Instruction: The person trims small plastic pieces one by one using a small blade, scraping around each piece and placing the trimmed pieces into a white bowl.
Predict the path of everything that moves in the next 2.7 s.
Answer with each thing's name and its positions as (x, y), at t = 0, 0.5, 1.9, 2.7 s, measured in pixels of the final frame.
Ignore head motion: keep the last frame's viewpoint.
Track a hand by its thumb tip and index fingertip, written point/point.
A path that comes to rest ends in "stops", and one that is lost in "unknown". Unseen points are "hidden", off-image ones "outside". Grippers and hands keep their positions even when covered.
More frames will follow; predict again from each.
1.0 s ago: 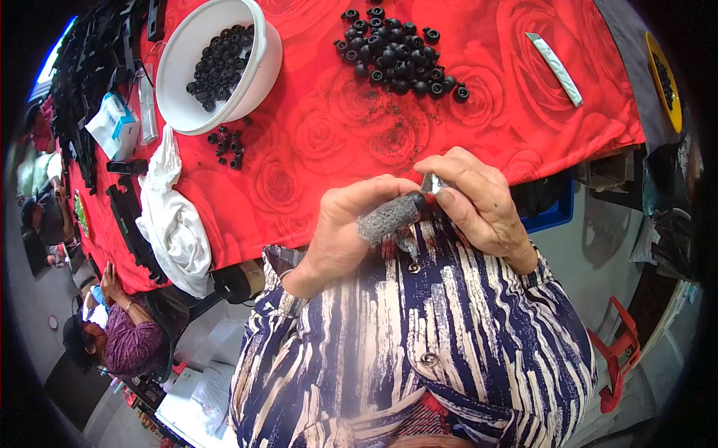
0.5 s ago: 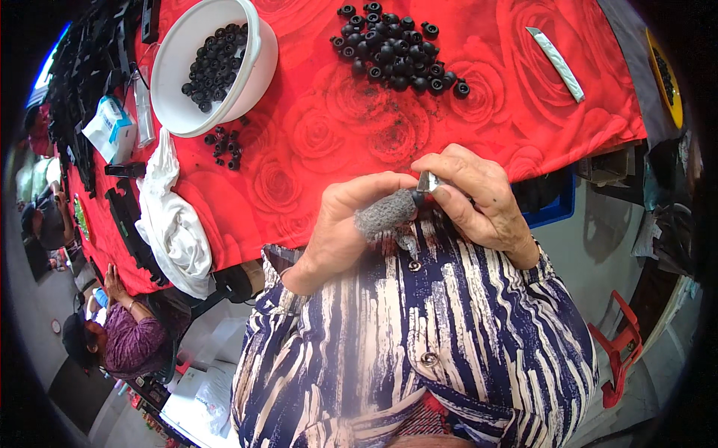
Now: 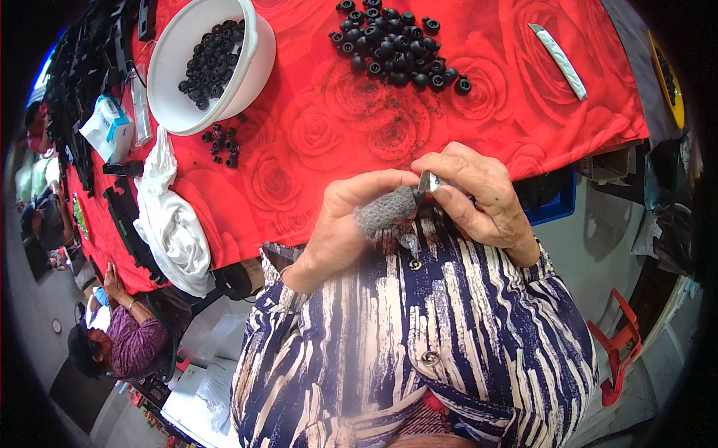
small metal blade: (429, 183) (428, 180) (437, 186) (502, 145)
small round black plastic piece: (417, 195) (416, 192) (403, 176) hidden
left hand: (401, 201)/(414, 179) (400, 200)/(415, 178) (388, 180)/(402, 161) (196, 109)/(184, 89)
right hand: (434, 192)/(422, 170) (433, 190)/(423, 168) (435, 199)/(425, 168) (478, 131)/(485, 122)

